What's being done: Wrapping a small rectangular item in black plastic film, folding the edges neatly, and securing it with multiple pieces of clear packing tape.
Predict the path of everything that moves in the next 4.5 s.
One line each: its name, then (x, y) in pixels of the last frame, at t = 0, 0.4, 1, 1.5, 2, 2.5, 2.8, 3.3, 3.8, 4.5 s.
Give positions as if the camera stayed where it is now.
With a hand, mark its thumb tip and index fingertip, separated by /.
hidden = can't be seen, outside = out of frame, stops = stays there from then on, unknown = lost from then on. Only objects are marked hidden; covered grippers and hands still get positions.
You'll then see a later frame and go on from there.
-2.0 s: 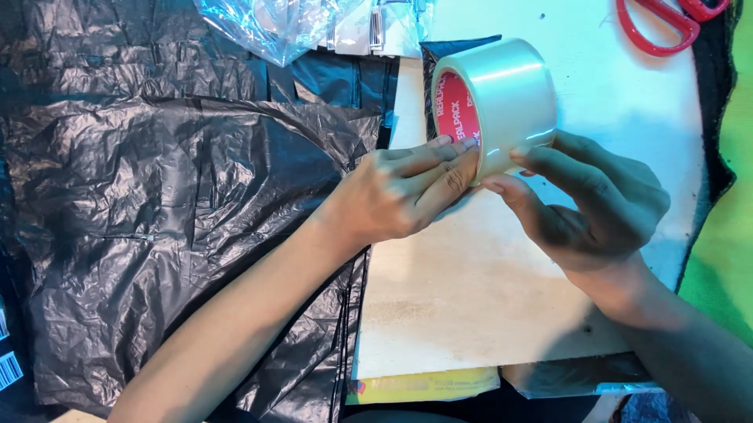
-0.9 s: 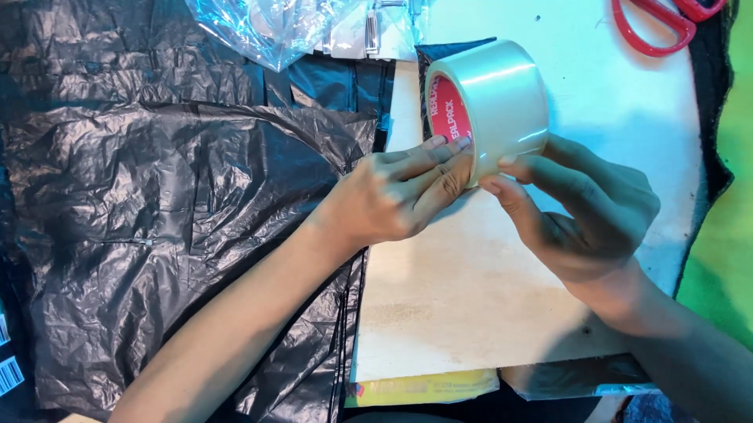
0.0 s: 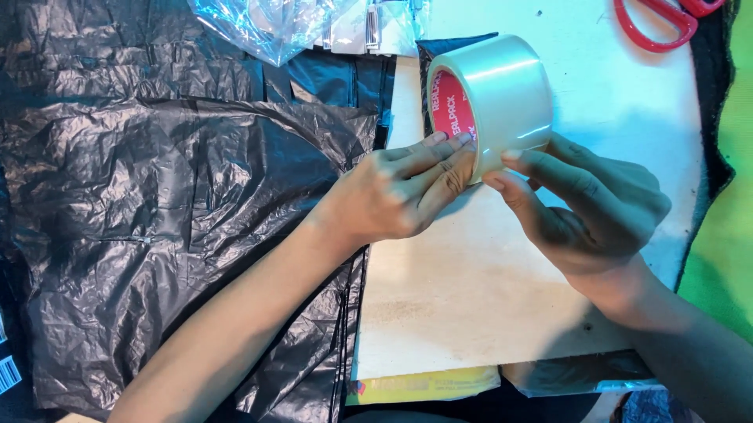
roll of clear packing tape: (489, 106) (489, 107) (489, 105) (488, 102) (487, 103) (490, 103) (498, 101) (482, 115) (475, 128) (482, 128)
left hand: (463, 183)/(475, 163) (462, 182)/(475, 162) (460, 184)/(475, 165) (464, 181)/(477, 162) (461, 181)/(476, 162) (462, 176)/(476, 160) (463, 170)/(483, 156) (473, 184)/(478, 171) (473, 183)/(466, 184) (478, 188)/(480, 183)
right hand: (491, 181)/(518, 155) (495, 177)/(517, 158) (500, 183)/(513, 162) (499, 174)/(526, 151) (496, 172)/(522, 160) (497, 183)/(519, 158) (534, 154)/(554, 126) (513, 177)/(510, 139) (507, 188)/(493, 132) (519, 195)/(518, 157)

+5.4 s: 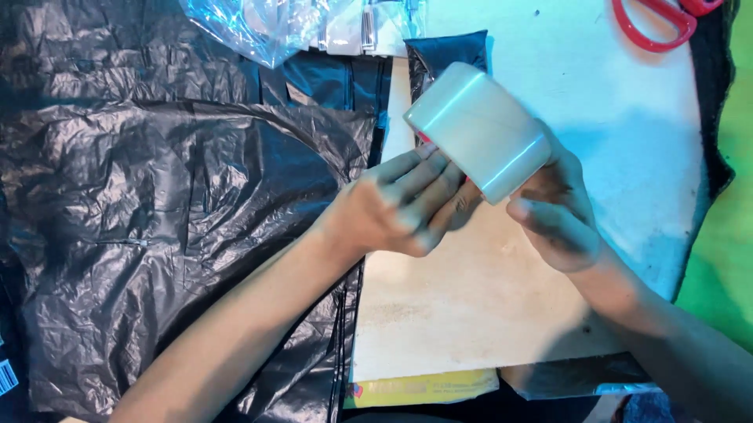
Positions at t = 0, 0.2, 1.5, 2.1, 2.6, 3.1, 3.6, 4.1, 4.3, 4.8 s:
roll of clear packing tape: (478, 132) (473, 137) (478, 127) (501, 84) (494, 91) (457, 97) (448, 113) (431, 102) (431, 102) (439, 106)
left hand: (474, 191)/(473, 184) (469, 197)/(461, 191) (471, 193)/(477, 183) (472, 150)/(488, 132) (474, 180)/(481, 144) (470, 158)/(479, 138) (466, 197)/(477, 151) (461, 172)/(462, 132) (464, 171)/(463, 130) (459, 181)/(476, 142)
right hand: (518, 206)/(510, 162) (503, 209)/(510, 135) (508, 199)/(499, 159) (545, 125)/(574, 94) (530, 148)/(538, 137) (510, 152)/(522, 153) (503, 152)/(528, 146) (507, 157)/(528, 129) (498, 148)/(504, 131) (503, 147)/(513, 142)

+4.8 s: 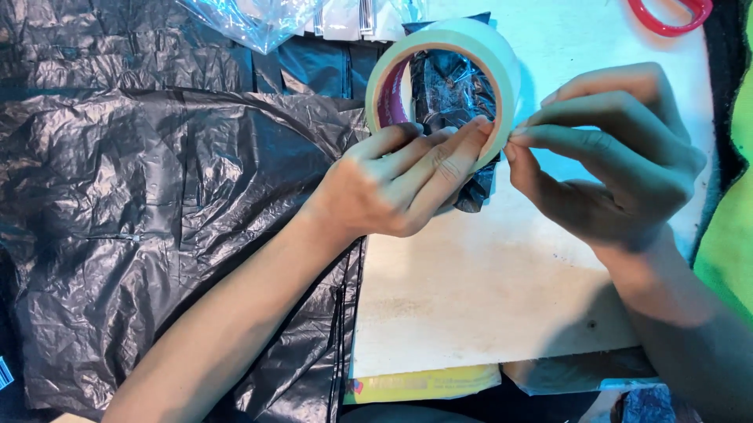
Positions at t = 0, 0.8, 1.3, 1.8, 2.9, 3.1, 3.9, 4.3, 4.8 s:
roll of clear packing tape: (442, 93) (443, 95) (429, 92) (432, 96) (438, 89) (441, 95) (427, 89) stops
left hand: (462, 171)/(481, 130) (465, 180)/(477, 133) (464, 170)/(467, 124) (466, 189)/(471, 129) (468, 166)/(472, 126) (466, 167)/(472, 125) (463, 156)/(463, 113) (465, 149)/(457, 116) (463, 149)/(459, 110)
right hand: (509, 135)/(520, 130) (499, 139)/(521, 133) (502, 129)/(510, 119) (510, 128)/(516, 129) (502, 124)/(512, 129) (499, 137)/(524, 124) (504, 107)/(509, 109) (497, 123)/(501, 119) (477, 126)/(496, 83)

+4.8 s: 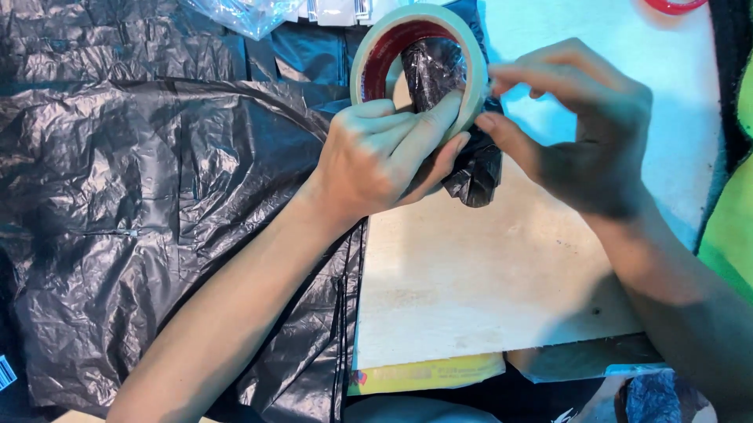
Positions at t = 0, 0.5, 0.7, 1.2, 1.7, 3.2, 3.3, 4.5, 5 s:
roll of clear packing tape: (419, 73) (422, 76) (423, 77) (412, 72) (415, 77) (409, 83) (407, 78) (364, 63) (357, 57)
left hand: (462, 136)/(457, 96) (465, 140)/(459, 103) (465, 140)/(462, 99) (453, 137)/(448, 96) (455, 137)/(454, 96) (450, 147)/(455, 99) (450, 148)/(481, 106) (412, 92)/(414, 63) (390, 94)/(413, 48)
right hand: (476, 113)/(494, 68) (486, 101)/(501, 91) (496, 92)/(505, 89) (489, 121)/(503, 114) (472, 117)/(498, 100) (482, 145)/(489, 137) (476, 148)/(486, 138) (447, 25)/outside (399, 19)/outside

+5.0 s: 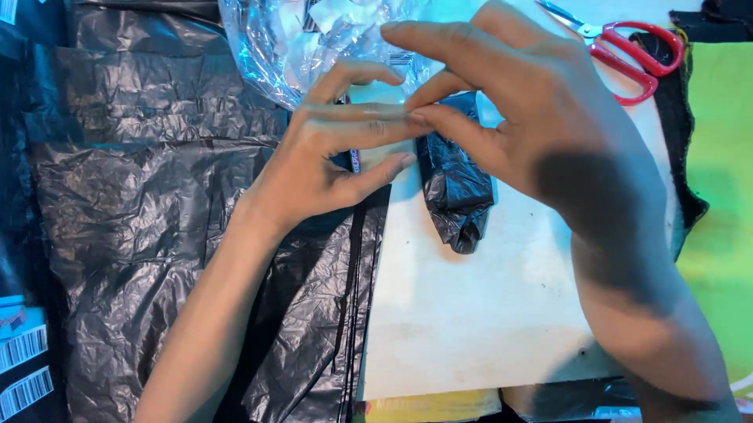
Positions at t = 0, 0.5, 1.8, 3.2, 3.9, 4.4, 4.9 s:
roll of clear packing tape: (384, 132) (379, 137) (381, 142) (385, 142) (388, 152) (509, 49) (550, 63)
red-handled scissors: (614, 48) (607, 43) (505, 109) (577, 79) (590, 85) (603, 93) (603, 93)
left hand: (407, 158)/(425, 128) (399, 138)/(410, 84) (403, 161)/(401, 74) (393, 137)/(385, 47) (371, 108)/(388, 43) (373, 99)/(388, 74) (448, 213)/(489, 187)
right hand: (416, 111)/(395, 37) (609, 71)/(627, 44) (487, 164)/(470, 75) (549, 123)/(560, 57) (486, 135)/(493, 46) (483, 79)/outside (510, 93)/(517, 88)

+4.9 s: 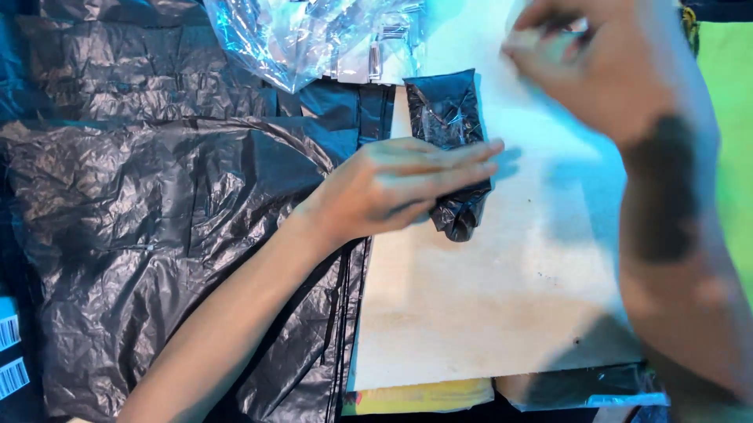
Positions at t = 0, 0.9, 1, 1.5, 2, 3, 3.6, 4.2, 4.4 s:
small item wrapped in black plastic: (449, 143) (456, 126) (455, 127) (459, 120) (458, 119) (456, 117) (460, 109) (462, 116) (462, 115)
cut piece of clear tape: hidden (426, 164) (426, 183) (423, 169) (427, 169) (434, 160) (436, 146) (420, 129) (413, 121)
left hand: (442, 198)/(485, 170) (427, 218)/(471, 175) (438, 240)/(473, 186) (444, 178)/(471, 173) (440, 182)/(470, 178) (460, 210)/(473, 162) (454, 172)/(478, 142) (445, 160)/(462, 116) (446, 160)/(457, 106)
right hand: (508, 71)/(516, 66) (462, 190)/(473, 181) (460, 195)/(479, 190) (480, 187)/(486, 173) (464, 196)/(475, 179) (464, 179)/(474, 165) (457, 180)/(471, 159) (451, 195)/(460, 173) (450, 196)/(455, 174)

